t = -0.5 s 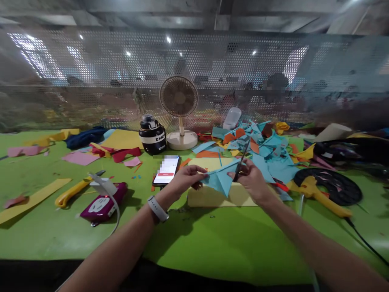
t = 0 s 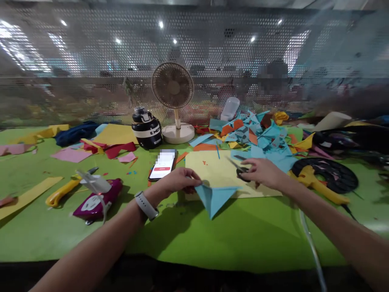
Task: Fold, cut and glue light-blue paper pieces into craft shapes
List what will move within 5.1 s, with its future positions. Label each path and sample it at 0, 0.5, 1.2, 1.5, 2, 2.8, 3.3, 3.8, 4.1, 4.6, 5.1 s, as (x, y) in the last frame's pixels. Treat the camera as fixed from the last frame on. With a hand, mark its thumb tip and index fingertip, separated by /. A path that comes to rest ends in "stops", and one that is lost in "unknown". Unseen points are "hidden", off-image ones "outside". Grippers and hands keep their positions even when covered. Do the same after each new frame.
folded light-blue paper triangle: (214, 199) (208, 205) (208, 205) (208, 205) (208, 205) (208, 205) (208, 205) (208, 205) (208, 205) (213, 183) (210, 206)
black-handled scissors: (239, 169) (243, 187) stops
flat light-blue paper strip: (258, 154) (260, 162) (262, 172) (266, 171) (266, 167) (265, 168) (265, 171) (269, 179) stops
left hand: (205, 183)/(201, 184) (228, 163)/(221, 167) (256, 183)/(254, 181) (253, 177)/(248, 180) (255, 181)/(253, 181) (248, 174)/(246, 170) (247, 173)/(244, 164) (217, 177)/(216, 167) (202, 172)/(202, 166) (177, 147)/(196, 157) (206, 199)/(207, 199)
right hand: (238, 178)/(237, 169) (258, 168)/(258, 169) (260, 184)/(261, 186) (264, 181)/(262, 174) (263, 188)/(259, 175) (265, 189)/(259, 184) (254, 188)/(252, 171) (242, 204)/(228, 188) (237, 192)/(222, 179) (244, 177)/(230, 174) (235, 181)/(223, 170)

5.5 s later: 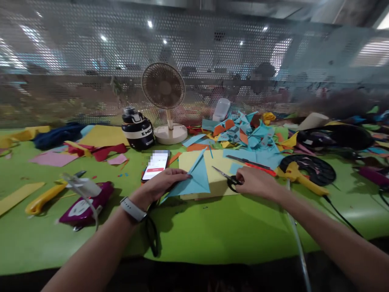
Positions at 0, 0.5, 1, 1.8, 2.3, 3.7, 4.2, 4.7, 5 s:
folded light-blue paper triangle: (193, 180) (195, 172) (196, 182) (189, 155) (181, 150) (186, 152) (185, 151) (189, 153) (189, 153)
black-handled scissors: (229, 178) (227, 156) (210, 163) (219, 159) (211, 181) (210, 182) (210, 183) (209, 180) (209, 180)
left hand: (192, 178)/(191, 178) (190, 172)/(189, 172) (196, 178)/(196, 177) (190, 163)/(189, 170) (183, 158)/(182, 167) (187, 160)/(187, 169) (186, 160)/(186, 170) (189, 163)/(191, 173) (189, 163)/(191, 173)
right hand: (238, 185)/(239, 181) (227, 164)/(227, 159) (207, 175)/(213, 151) (211, 166)/(215, 162) (205, 187)/(210, 193) (202, 188)/(208, 192) (202, 189)/(209, 193) (203, 186)/(207, 192) (202, 185)/(207, 191)

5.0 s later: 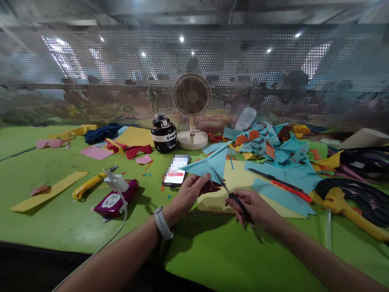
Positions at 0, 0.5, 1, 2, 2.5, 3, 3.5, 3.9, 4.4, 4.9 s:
folded light-blue paper triangle: (212, 164) (218, 167) (218, 168) (217, 167) (213, 170) (221, 183) (221, 183) (222, 197) stops
black-handled scissors: (232, 195) (231, 193) (231, 193) (232, 193) (264, 184) (266, 192) stops
left hand: (211, 174)/(212, 185) (218, 179)/(216, 190) (218, 179)/(218, 190) (216, 177)/(216, 189) (209, 174)/(210, 184) (216, 188)/(214, 201) (215, 197)/(213, 210) (218, 200)/(210, 222) (212, 197)/(216, 196) (210, 196)/(214, 194)
right hand: (224, 201)/(227, 207) (225, 198)/(227, 205) (225, 196)/(227, 205) (226, 200)/(227, 204) (259, 192)/(266, 190) (274, 186)/(270, 179) (261, 203)/(251, 189) (235, 200)/(229, 200) (234, 202)/(229, 203) (230, 193)/(229, 192)

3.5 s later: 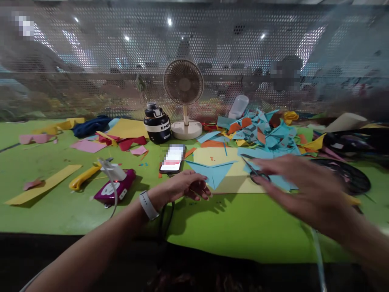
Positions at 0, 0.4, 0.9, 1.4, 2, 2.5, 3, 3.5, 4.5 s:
folded light-blue paper triangle: (213, 173) (216, 179) (216, 183) (215, 182) (216, 184) (217, 184) (218, 185) (217, 182) (221, 179)
left hand: (210, 178)/(208, 190) (213, 181)/(206, 200) (208, 180)/(211, 179) (205, 179)/(209, 178) (211, 184)/(209, 179) (205, 187)/(210, 183) (205, 190)/(214, 183) (218, 195)/(220, 181) (224, 199)/(221, 184)
right hand: (251, 181)/(242, 169) (228, 181)/(223, 182) (228, 183)/(224, 185) (224, 176)/(223, 175) (224, 180)/(223, 178) (222, 178)/(221, 173) (221, 178)/(220, 172) (222, 178)/(219, 173) (231, 173)/(224, 169)

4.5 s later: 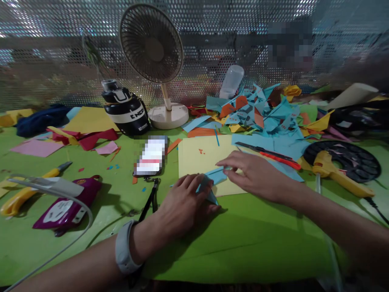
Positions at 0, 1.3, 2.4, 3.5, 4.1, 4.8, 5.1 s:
folded light-blue paper triangle: (212, 180) (212, 181) (212, 182) (206, 188) (207, 186) (211, 186) (211, 186)
left hand: (217, 206)/(213, 184) (212, 210)/(214, 190) (205, 204)/(210, 189) (200, 197)/(200, 195) (203, 191)/(203, 195) (206, 196)/(209, 195) (207, 194)/(208, 195)
right hand: (224, 173)/(215, 167) (226, 197)/(219, 181) (225, 187)/(233, 185) (213, 197)/(215, 196) (212, 191)/(212, 186) (214, 185)/(212, 180) (215, 184)/(212, 181)

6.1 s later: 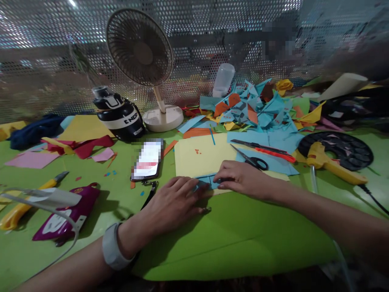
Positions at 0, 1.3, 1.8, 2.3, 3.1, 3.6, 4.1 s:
folded light-blue paper triangle: (208, 182) (207, 183) (207, 182) (204, 184) (207, 182) (199, 186) (200, 186)
left hand: (204, 210)/(208, 189) (206, 212)/(210, 191) (208, 216)/(208, 190) (203, 221)/(206, 194) (215, 194)/(199, 204) (195, 196)/(177, 208) (200, 173)/(193, 176)
right hand: (219, 186)/(214, 184) (220, 187)/(215, 184) (211, 190)/(222, 193) (212, 193)/(222, 193) (214, 192)/(221, 192) (212, 194)/(223, 193) (218, 188)/(219, 179)

